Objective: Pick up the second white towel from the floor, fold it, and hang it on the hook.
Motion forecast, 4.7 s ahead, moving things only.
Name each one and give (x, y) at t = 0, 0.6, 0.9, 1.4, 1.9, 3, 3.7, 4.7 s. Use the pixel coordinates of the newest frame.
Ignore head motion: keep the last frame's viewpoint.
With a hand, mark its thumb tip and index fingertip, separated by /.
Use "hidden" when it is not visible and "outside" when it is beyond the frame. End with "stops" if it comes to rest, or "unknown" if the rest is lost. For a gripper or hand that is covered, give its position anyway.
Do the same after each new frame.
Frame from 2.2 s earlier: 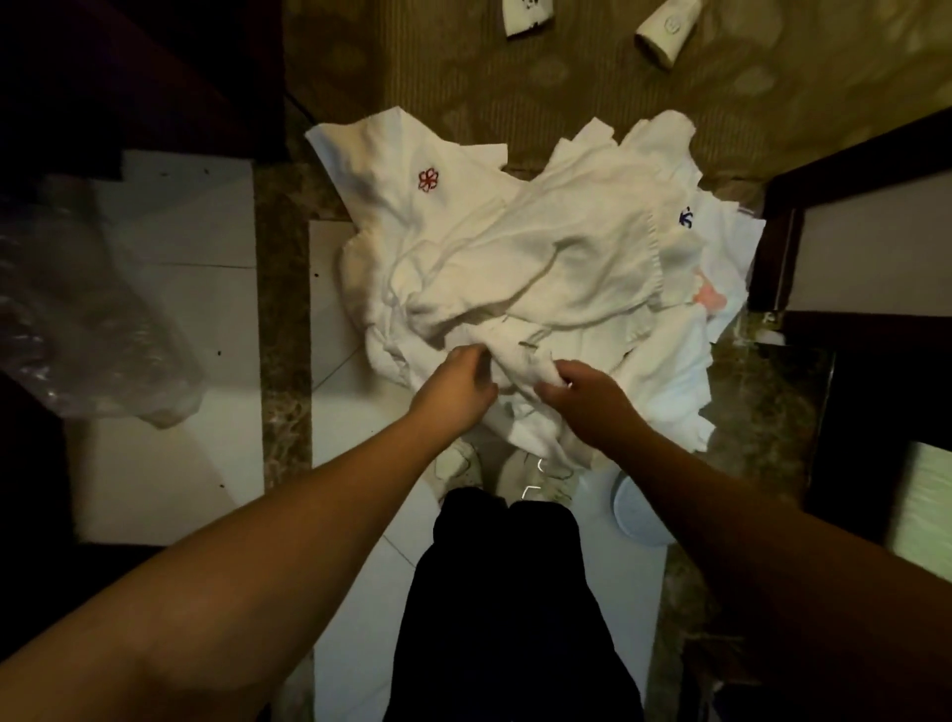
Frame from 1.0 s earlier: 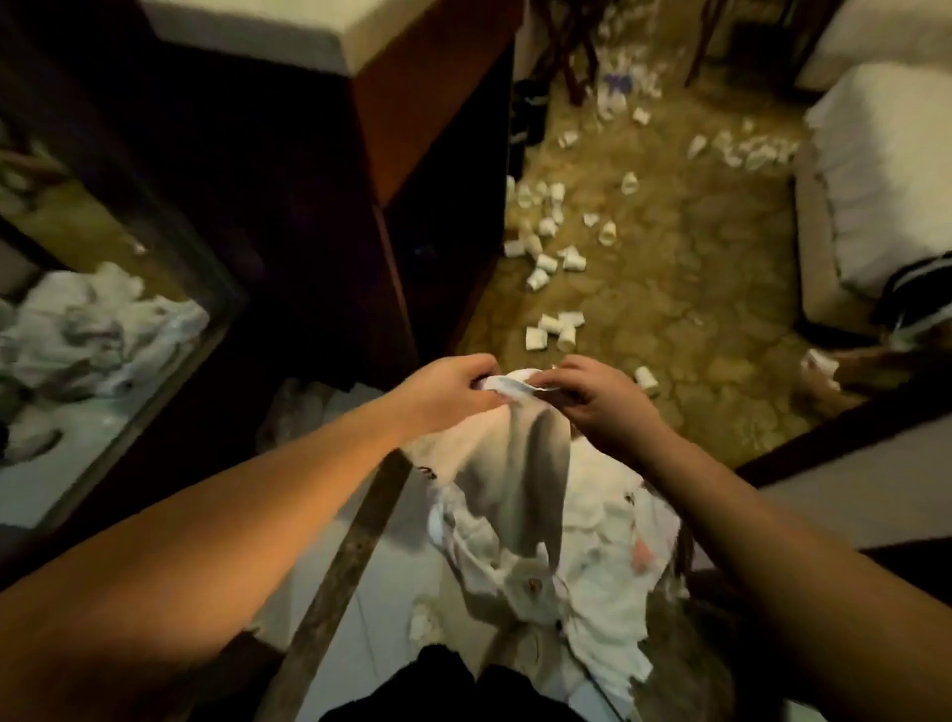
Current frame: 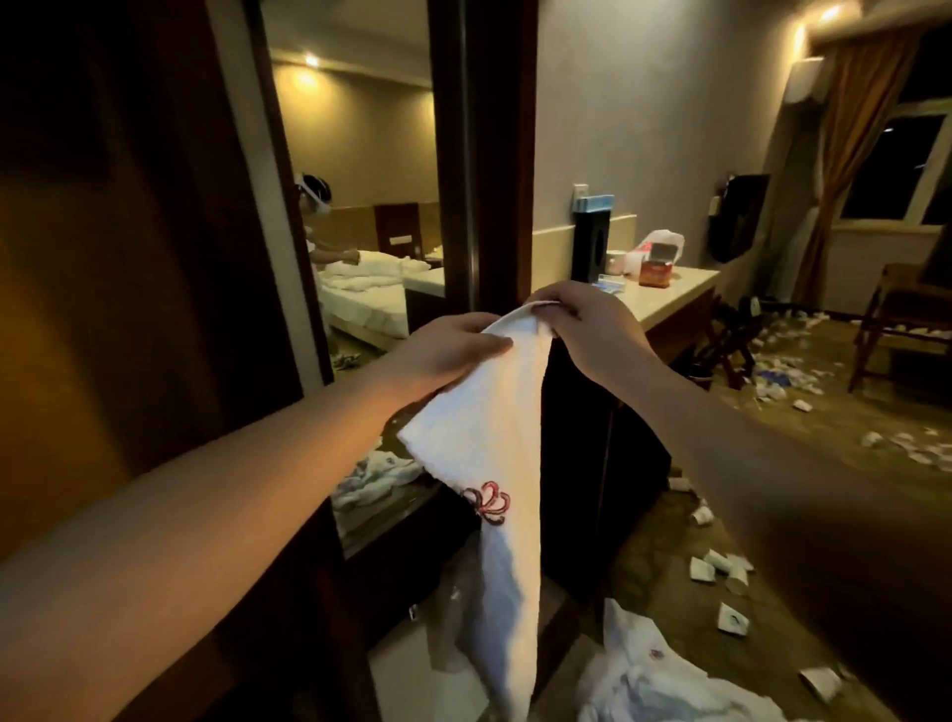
white towel with red flower: (494, 476) outside outside hidden hidden hidden hidden hidden
left hand: (508, 338)/(515, 328) (112, 712)/(151, 629) outside unknown
right hand: (541, 298)/(525, 301) (444, 329)/(420, 317) (307, 414)/(298, 399) outside outside unknown

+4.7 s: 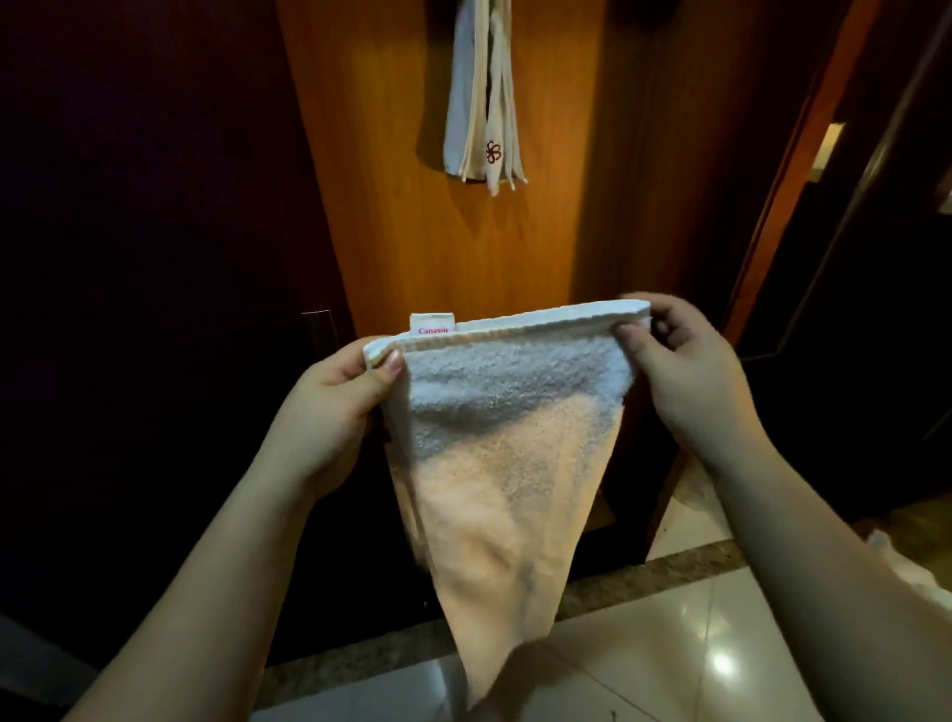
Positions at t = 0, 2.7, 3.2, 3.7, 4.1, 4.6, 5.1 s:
white towel with red flower: (506, 469) hidden hidden (526, 454) (536, 465) (517, 489) (507, 510)

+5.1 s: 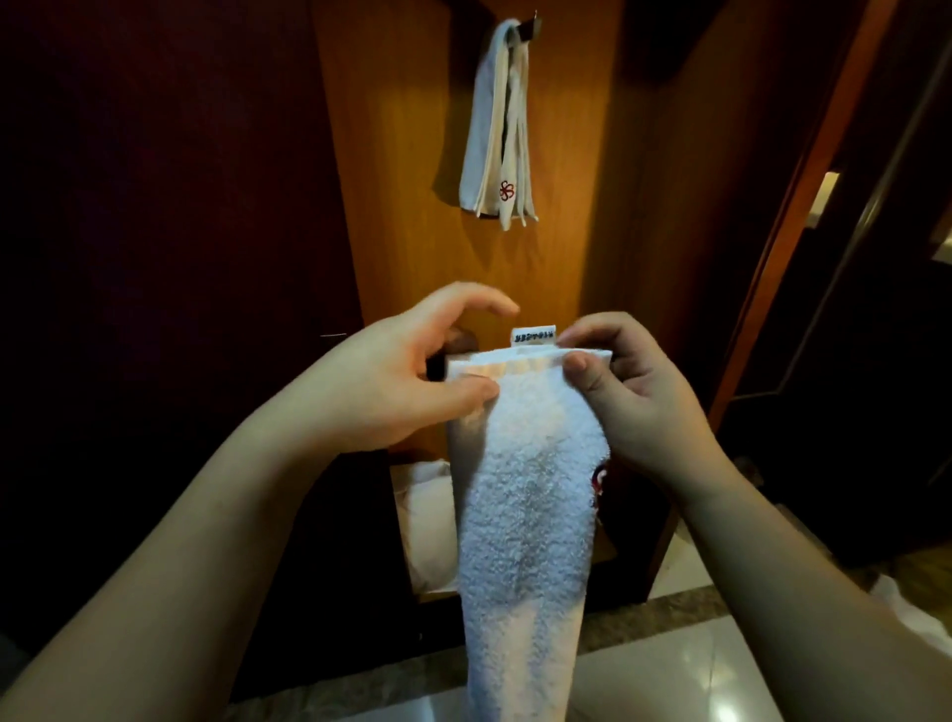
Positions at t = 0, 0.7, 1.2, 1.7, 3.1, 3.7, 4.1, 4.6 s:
white towel with red flower: (527, 529) (489, 456) (445, 452) (462, 466) (515, 512) (539, 540) (547, 451) (561, 357)
left hand: (496, 384)/(518, 328) (476, 312)/(504, 311) (424, 281)/(457, 282) (424, 283)/(438, 286) (437, 325)/(425, 342) (436, 384)/(449, 400) (470, 375)/(478, 386) (552, 388)/(530, 343)
right hand: (563, 351)/(559, 343) (549, 398)/(509, 398) (499, 431)/(489, 440) (517, 413)/(508, 404) (552, 533)/(508, 526) (549, 493)/(517, 506) (582, 355)/(550, 365) (579, 293)/(559, 311)

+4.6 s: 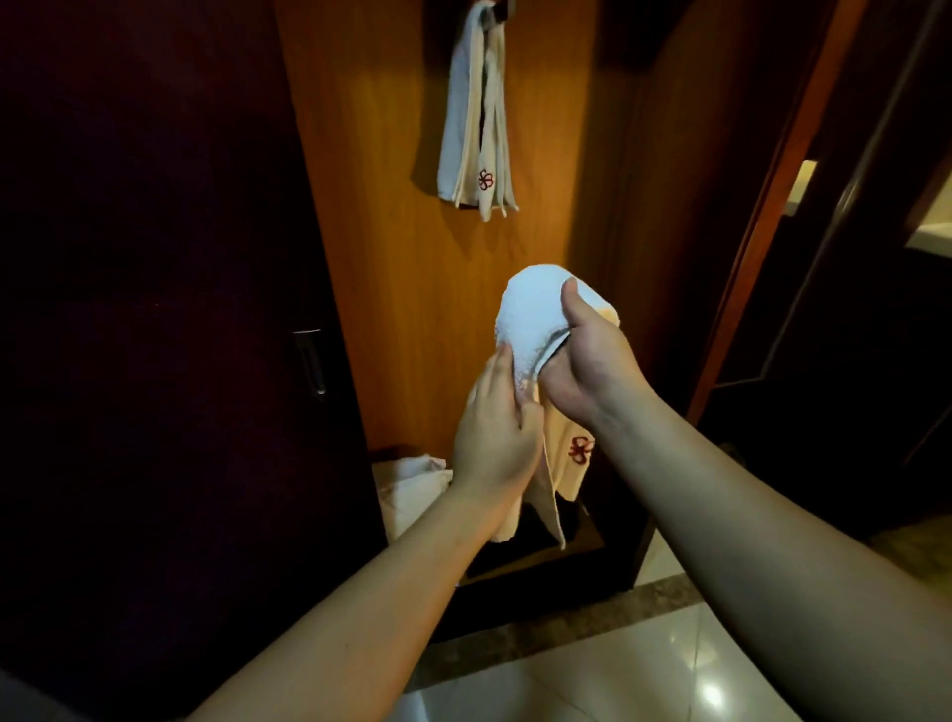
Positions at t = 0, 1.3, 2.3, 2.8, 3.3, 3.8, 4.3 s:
white towel with red flower: (538, 350) (555, 325) (552, 344) (541, 344) (537, 351) (553, 327) (533, 246)
left hand: (529, 381)/(507, 335) (328, 387)/(321, 380) (347, 419)/(366, 398) (344, 432)/(368, 415) (316, 438)/(323, 436) (384, 494)/(372, 478) (419, 443)/(418, 433)
right hand: (555, 284)/(536, 303) (686, 266)/(646, 264) (671, 288)/(651, 293) (671, 272)/(632, 273) (669, 279)/(642, 288) (666, 255)/(620, 254) (556, 193)/(543, 202)

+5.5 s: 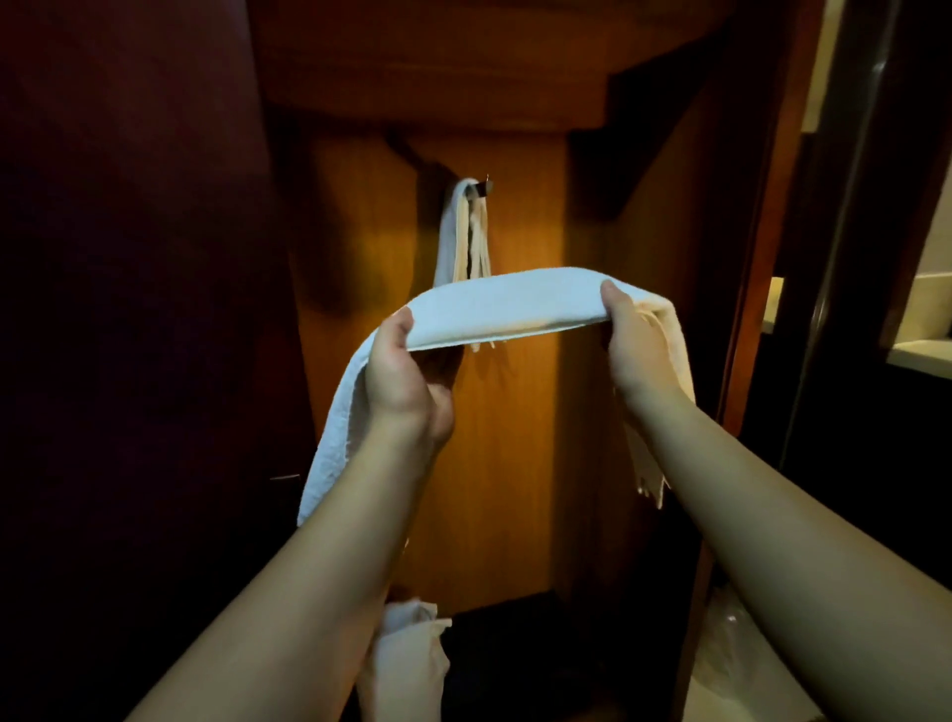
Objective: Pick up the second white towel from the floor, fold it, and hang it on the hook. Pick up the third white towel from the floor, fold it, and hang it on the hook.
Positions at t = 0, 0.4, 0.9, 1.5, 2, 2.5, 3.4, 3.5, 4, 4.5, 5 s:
white towel with red flower: (506, 305) (534, 228) (517, 157) (483, 170) (489, 199) (489, 244) (487, 264) stops
left hand: (415, 316)/(430, 313) (442, 222)/(466, 237) (436, 136)/(475, 166) (425, 158)/(449, 189) (447, 223)/(464, 238) (462, 281)/(478, 285) (476, 362)/(473, 370) (490, 382)/(489, 389) (622, 613)/(610, 586) outside outside
right hand: (603, 271)/(589, 292) (597, 228)/(594, 242) (566, 140)/(555, 167) (529, 159)/(522, 177) (513, 213)/(502, 222) (511, 273)/(488, 282) (541, 347)/(549, 366) (552, 367)/(559, 385) (662, 640)/(677, 634) outside outside

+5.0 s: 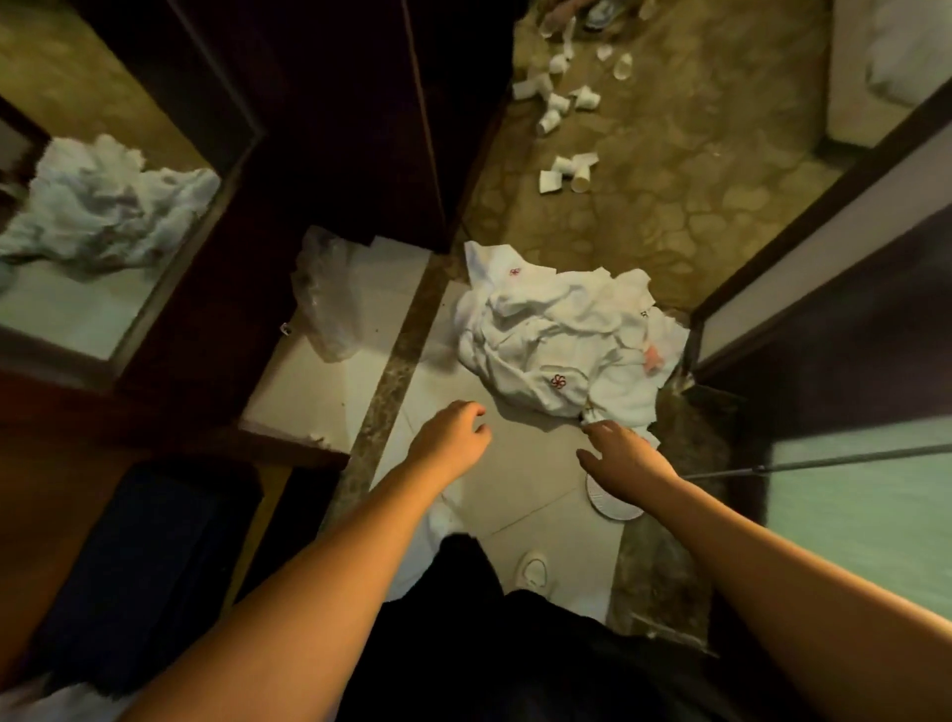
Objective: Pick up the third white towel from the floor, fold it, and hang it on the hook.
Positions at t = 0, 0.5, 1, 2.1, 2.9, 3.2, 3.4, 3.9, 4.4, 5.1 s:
white towel with ribbed border: (553, 325) (553, 325) (553, 325) (555, 286) (548, 158) (451, 93) (363, 144) (73, 476) outside hidden
left hand: (487, 424)/(481, 410) (497, 271)/(496, 278) (500, 275)/(496, 279) (534, 266)/(532, 267) (483, 42)/(461, 33) (441, 21)/(416, 68) (314, 176)/(277, 174) outside unknown
right hand: (577, 452)/(583, 430) (577, 320)/(586, 318) (548, 298)/(554, 294) (550, 280)/(546, 279) (530, 2)/(525, 21) outside outside outside unknown

